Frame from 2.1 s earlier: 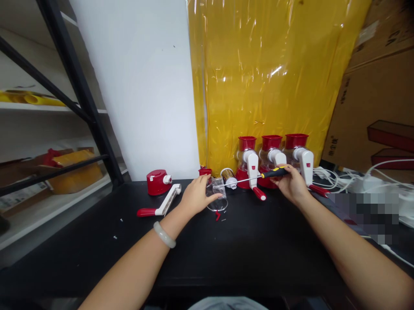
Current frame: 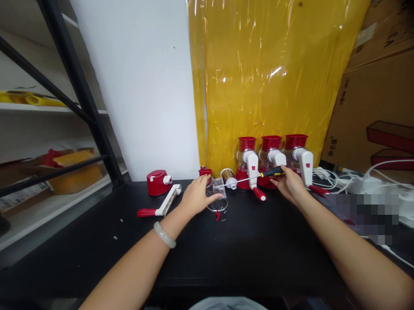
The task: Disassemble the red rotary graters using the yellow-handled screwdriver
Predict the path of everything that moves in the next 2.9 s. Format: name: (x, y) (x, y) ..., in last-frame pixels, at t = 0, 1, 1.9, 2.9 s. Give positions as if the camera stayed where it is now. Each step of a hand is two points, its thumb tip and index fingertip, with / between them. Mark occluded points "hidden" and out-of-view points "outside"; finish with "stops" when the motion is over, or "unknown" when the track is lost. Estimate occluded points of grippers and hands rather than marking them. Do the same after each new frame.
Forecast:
right hand: (278, 164)/(279, 168) (281, 164)/(284, 168) (286, 170)/(286, 170) (279, 165)/(279, 170)

